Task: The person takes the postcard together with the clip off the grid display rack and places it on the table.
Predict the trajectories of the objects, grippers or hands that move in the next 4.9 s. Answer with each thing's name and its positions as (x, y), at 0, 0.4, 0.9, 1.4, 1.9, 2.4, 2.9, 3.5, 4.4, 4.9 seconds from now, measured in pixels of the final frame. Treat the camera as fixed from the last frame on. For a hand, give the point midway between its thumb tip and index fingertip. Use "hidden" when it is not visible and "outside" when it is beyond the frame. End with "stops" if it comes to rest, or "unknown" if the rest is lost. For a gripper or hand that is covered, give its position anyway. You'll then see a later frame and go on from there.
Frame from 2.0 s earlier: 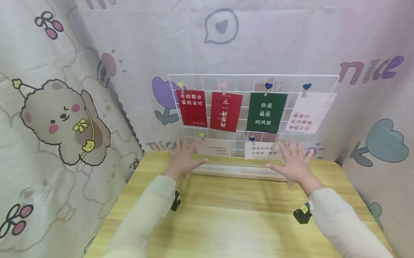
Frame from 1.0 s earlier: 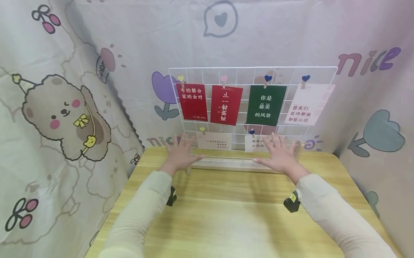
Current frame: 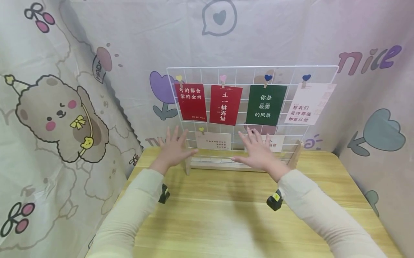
left hand: (188, 139) (184, 133) (178, 123) (177, 114) (172, 102) (169, 93) (168, 84) (171, 77) (172, 76) (175, 74)
right hand: (232, 145) (223, 143) (216, 138) (214, 132) (210, 125) (208, 120) (207, 115) (205, 114) stops

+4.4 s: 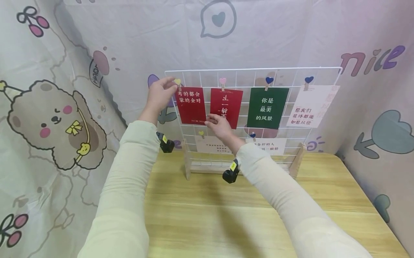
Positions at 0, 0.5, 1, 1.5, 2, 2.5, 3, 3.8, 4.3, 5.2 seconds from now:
red postcard with two horizontal lines of text: (191, 105) (191, 106) (190, 107) (189, 108) (189, 108) (190, 109) (193, 111) (199, 121) (207, 129) (228, 150)
yellow heart clip: (178, 84) (178, 84) (179, 84) (179, 85) (179, 85) (178, 83) (173, 83) (170, 95) (171, 114) (178, 143)
left hand: (170, 79) (173, 77) (173, 77) (173, 77) (173, 78) (171, 76) (167, 78) (164, 89) (164, 109) (172, 139)
right hand: (202, 118) (202, 116) (199, 118) (196, 118) (197, 119) (199, 120) (201, 121) (208, 130) (216, 138) (236, 159)

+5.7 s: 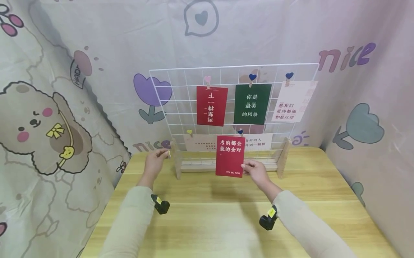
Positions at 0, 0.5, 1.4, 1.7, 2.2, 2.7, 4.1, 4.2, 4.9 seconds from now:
red postcard with two horizontal lines of text: (230, 156) (245, 170) (267, 183) (272, 186) (277, 192) (283, 199) (283, 197) (283, 197) (281, 200)
yellow heart clip: (169, 154) (167, 165) (164, 179) (162, 184) (163, 194) (165, 198) stops
left hand: (163, 152) (162, 163) (159, 179) (158, 185) (157, 196) (158, 201) (158, 200) stops
right hand: (238, 166) (255, 179) (279, 197) (284, 200) (290, 206) (296, 214) (299, 212) stops

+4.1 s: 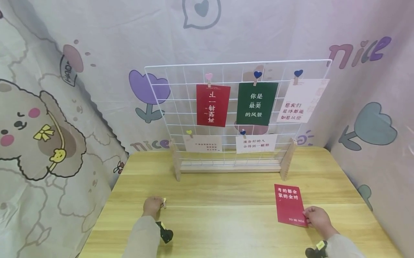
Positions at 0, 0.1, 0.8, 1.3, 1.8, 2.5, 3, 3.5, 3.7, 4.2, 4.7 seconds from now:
left hand: (156, 203) (156, 203) (153, 203) (152, 190) (156, 179) (164, 165) (173, 150) (177, 137) (178, 132) (183, 121) (187, 113)
right hand: (304, 217) (303, 216) (305, 214) (293, 202) (282, 189) (271, 175) (260, 165) (253, 154) (251, 151) (247, 144) (242, 134)

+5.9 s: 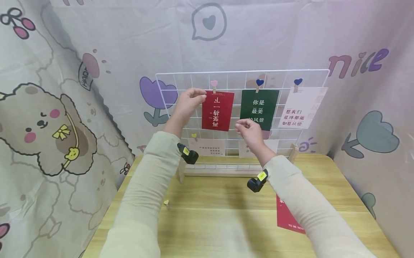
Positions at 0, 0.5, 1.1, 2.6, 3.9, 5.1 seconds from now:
red postcard with one vertical line of text: (217, 110) (217, 110) (217, 110) (217, 110) (221, 113) (226, 112)
left hand: (201, 94) (205, 84) (207, 80) (211, 79) (214, 78) (216, 80)
right hand: (232, 124) (230, 120) (228, 119) (226, 118) (228, 120) (234, 119)

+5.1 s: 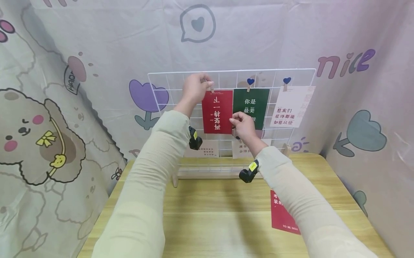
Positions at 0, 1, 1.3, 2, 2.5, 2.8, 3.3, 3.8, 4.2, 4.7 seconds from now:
red postcard with one vertical line of text: (218, 112) (220, 114) (222, 117) (228, 126) (235, 134) (239, 139) (248, 149) (258, 161) (265, 169) (276, 177)
pink heart clip: (211, 86) (209, 83) (207, 89) (201, 109) (196, 124) (192, 134) (188, 150) (182, 164) (179, 176) (177, 188)
left hand: (208, 80) (203, 78) (200, 84) (195, 105) (190, 121) (185, 131) (181, 147) (177, 162) (173, 175) (171, 187)
right hand: (227, 119) (229, 121) (232, 124) (238, 133) (244, 141) (248, 147) (258, 157) (268, 170) (275, 178) (286, 189)

